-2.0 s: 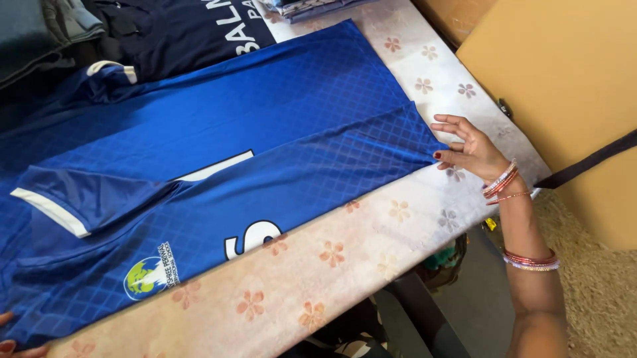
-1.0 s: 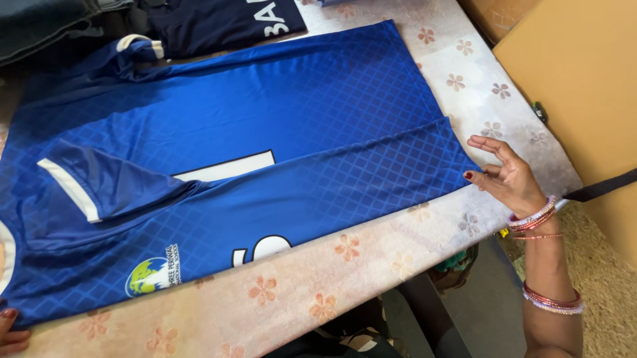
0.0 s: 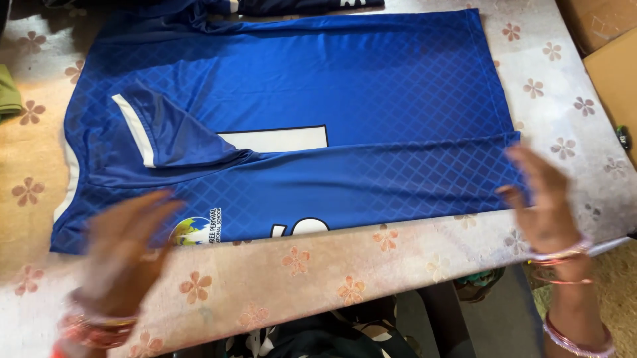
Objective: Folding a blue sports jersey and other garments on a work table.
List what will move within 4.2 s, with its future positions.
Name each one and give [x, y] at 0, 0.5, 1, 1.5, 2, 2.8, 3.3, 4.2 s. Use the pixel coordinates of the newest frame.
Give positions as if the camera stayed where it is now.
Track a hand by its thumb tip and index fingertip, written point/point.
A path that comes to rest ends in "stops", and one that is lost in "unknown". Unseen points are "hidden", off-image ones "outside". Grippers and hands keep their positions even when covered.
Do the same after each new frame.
blue sports jersey: [289, 134] [289, 134] [289, 134] [289, 134] [289, 134] [265, 122] [255, 127] [259, 127]
left hand: [183, 234]/[173, 203] [294, 283]/[305, 235] [277, 218]/[275, 174] [192, 221]/[185, 175] [107, 217]/[75, 179] [107, 158]/[132, 188] [52, 138]/[133, 170] [84, 162]/[53, 182]
right hand: [496, 186]/[510, 151] [476, 167]/[488, 129] [398, 189]/[391, 149] [417, 172]/[417, 141] [412, 174]/[409, 138] [144, 165]/[129, 146] [156, 166]/[136, 158] [202, 208]/[186, 201]

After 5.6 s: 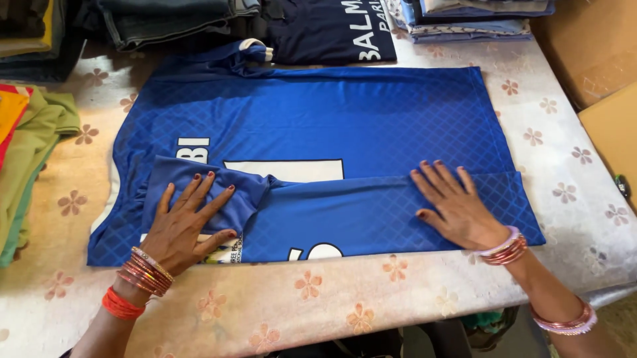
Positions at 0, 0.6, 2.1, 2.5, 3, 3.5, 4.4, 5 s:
blue sports jersey: [311, 164] [309, 163] [313, 172] [314, 170] [320, 193] [321, 195] [313, 196] [332, 184]
left hand: [235, 237]/[230, 188] [238, 236]/[231, 188] [257, 63]/[276, 37] [236, 59]/[240, 56] [172, 118]/[154, 79] [157, 171]/[159, 156] [131, 157]/[126, 156] [106, 141]/[108, 135]
right hand: [417, 217]/[413, 174] [476, 189]/[485, 153] [459, 92]/[462, 80] [484, 99]/[486, 93] [515, 159]/[515, 151] [533, 173]/[527, 169] [510, 181]/[492, 182] [193, 243]/[168, 213]

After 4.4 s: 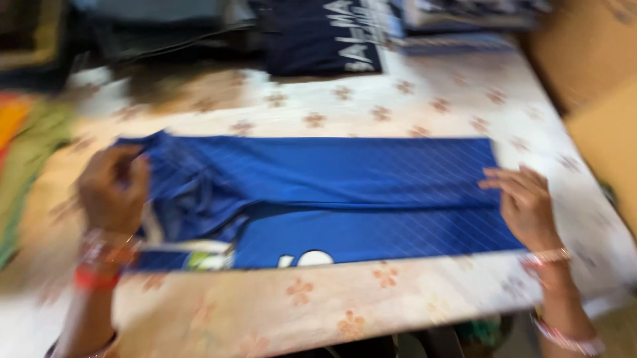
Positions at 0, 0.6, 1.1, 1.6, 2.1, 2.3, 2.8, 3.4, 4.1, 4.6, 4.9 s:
blue sports jersey: [314, 201] [307, 208] [277, 215] [272, 222] [298, 210] [293, 211] [295, 216] [297, 211] [314, 200] [318, 198] [326, 194]
left hand: [141, 158]/[136, 157] [118, 146]/[120, 140] [125, 143]/[131, 141] [119, 143]/[117, 134] [118, 140]/[111, 138] [133, 152]/[105, 135] [128, 149]/[113, 127] [123, 135]/[126, 127] [138, 138]/[131, 130] [143, 140]/[136, 139] [135, 139]/[136, 135]
right hand: [503, 184]/[487, 185] [197, 240]/[175, 210] [181, 176]/[180, 171] [212, 127]/[212, 122] [177, 170]/[174, 186] [195, 141]/[194, 148] [201, 153]/[199, 151] [203, 152]/[200, 150] [339, 102]/[334, 85] [519, 132]/[519, 126] [491, 141]/[498, 133]

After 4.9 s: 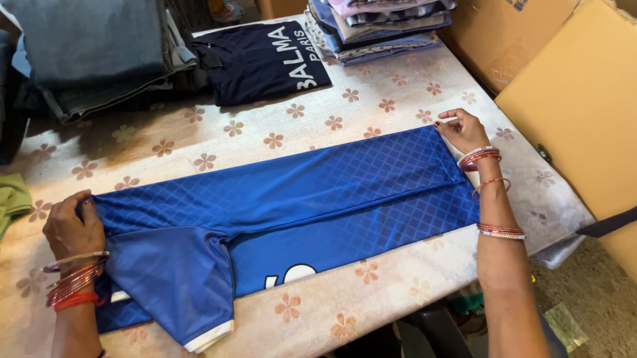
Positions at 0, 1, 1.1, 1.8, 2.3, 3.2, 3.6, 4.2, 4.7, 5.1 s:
blue sports jersey: [291, 217] [246, 243] [246, 243] [246, 243] [246, 243] [246, 243] [210, 252] [247, 228] [237, 242] [241, 241]
left hand: [87, 204]/[88, 199] [185, 203]/[169, 185] [200, 206]/[174, 178] [99, 192]/[61, 179] [229, 207]/[216, 177] [122, 194]/[99, 175] [115, 195]/[92, 176] [118, 193]/[92, 174] [104, 195]/[94, 205] [147, 252]/[124, 253]
right hand: [437, 127]/[441, 118] [391, 131]/[396, 113] [371, 151]/[368, 125] [401, 115]/[405, 121] [400, 118]/[408, 106] [277, 212]/[257, 208] [212, 330]/[197, 330] [183, 186]/[184, 173] [179, 206]/[171, 189] [185, 206]/[176, 201]

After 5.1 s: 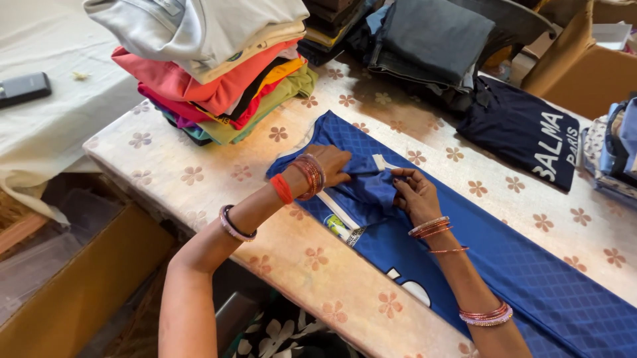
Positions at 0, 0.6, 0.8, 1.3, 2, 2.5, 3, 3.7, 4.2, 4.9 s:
left hand: [349, 184]/[338, 171] [340, 133]/[338, 132] [340, 131]/[341, 131] [345, 129]/[336, 131] [355, 154]/[348, 127] [335, 135]/[344, 127] [340, 144]/[349, 142] [322, 155]/[325, 144] [320, 145]/[328, 134] [318, 148]/[323, 133]
right hand: [395, 181]/[392, 173] [398, 180]/[395, 172] [397, 180]/[395, 171] [399, 178]/[397, 167] [414, 174]/[429, 150] [415, 172]/[427, 150] [415, 173]/[424, 153] [394, 183]/[409, 158] [389, 192]/[392, 168] [386, 201]/[388, 174]

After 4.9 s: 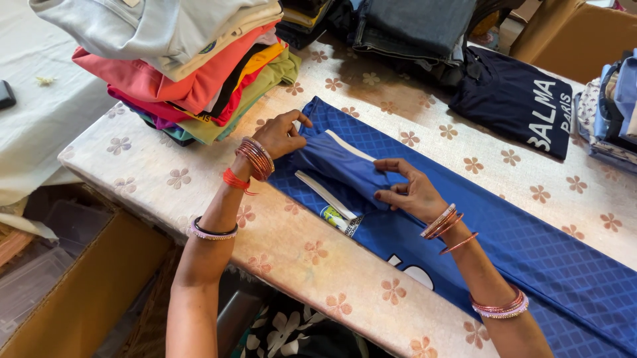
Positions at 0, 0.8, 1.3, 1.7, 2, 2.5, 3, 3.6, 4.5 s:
blue sports jersey: [443, 229] [441, 231] [442, 234] [440, 234] [429, 231] [431, 227] [431, 227] [431, 227] [450, 237]
left hand: [305, 142]/[309, 125] [322, 144]/[321, 127] [324, 121]/[328, 104] [347, 146]/[347, 121] [335, 176]/[332, 134] [360, 174]/[363, 136] [363, 178]/[368, 144] [364, 180]/[370, 144] outside/[539, 330]
right hand: [378, 192]/[379, 163] [383, 173]/[384, 159] [381, 174]/[384, 145] [367, 187]/[371, 155] [358, 197]/[366, 164] [358, 193]/[369, 160] [517, 252]/[536, 225] [568, 301]/[601, 275] [619, 308]/[627, 302]

